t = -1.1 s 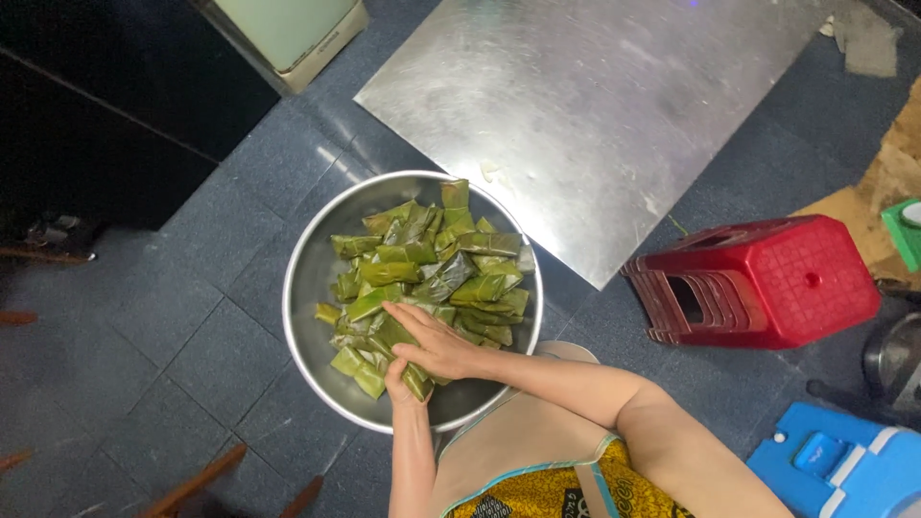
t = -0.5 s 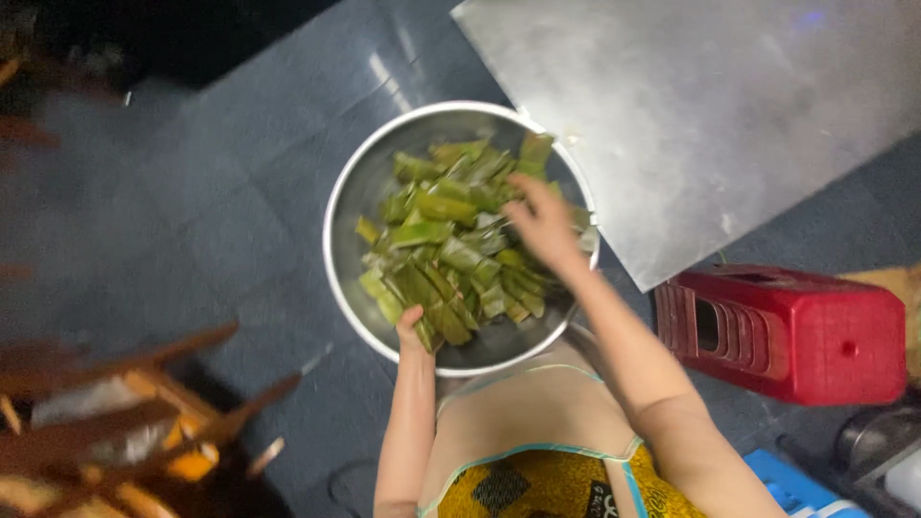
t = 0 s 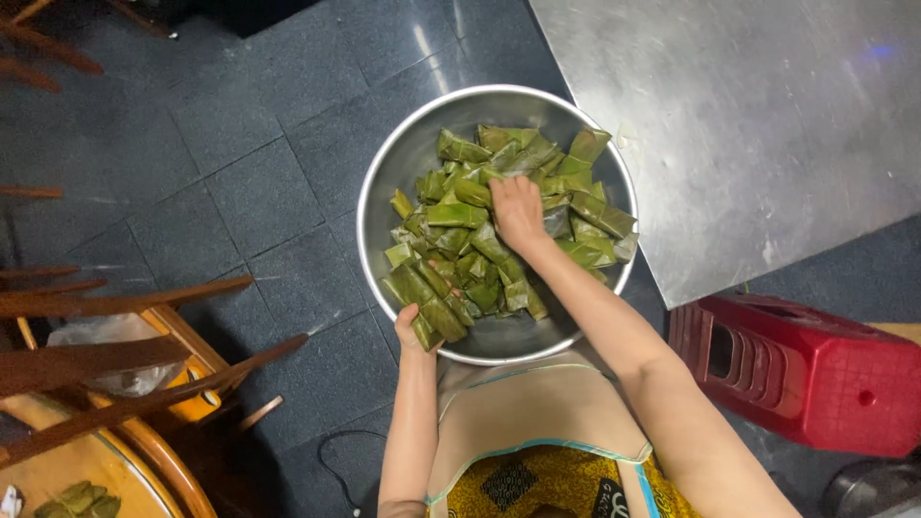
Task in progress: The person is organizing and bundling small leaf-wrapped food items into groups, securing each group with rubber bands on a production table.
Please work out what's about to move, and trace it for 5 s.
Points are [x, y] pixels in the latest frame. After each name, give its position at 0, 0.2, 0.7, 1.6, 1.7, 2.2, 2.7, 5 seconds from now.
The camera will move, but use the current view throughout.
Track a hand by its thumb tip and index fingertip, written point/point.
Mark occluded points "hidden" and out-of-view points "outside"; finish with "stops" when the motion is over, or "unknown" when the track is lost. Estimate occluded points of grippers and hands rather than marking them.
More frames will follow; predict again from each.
bundle of leaf-wrapped packets: [427, 302] [455, 298] [454, 267] [467, 332] [461, 318] [401, 351] [427, 377] hidden
left hand: [432, 284]/[451, 272] [428, 289]/[440, 267] [438, 263]/[447, 238] [487, 366]/[441, 272] [487, 349]/[454, 276] [376, 367]/[404, 315] [401, 398]/[425, 341] unknown
right hand: [498, 206]/[494, 186] [513, 214]/[514, 189] [456, 281]/[460, 250] [465, 379]/[469, 268] [460, 378]/[469, 265] [626, 210]/[629, 194] [631, 231]/[641, 201] [898, 157]/[906, 153]

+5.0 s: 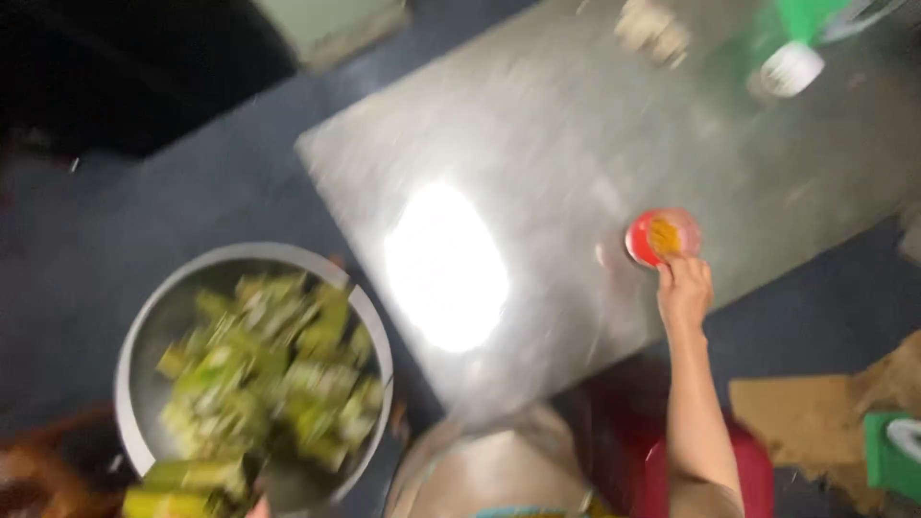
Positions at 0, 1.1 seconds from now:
small red bowl of rubber bands: [663, 237] [497, 330]
right hand: [662, 266]/[667, 263] [497, 362]/[501, 354]

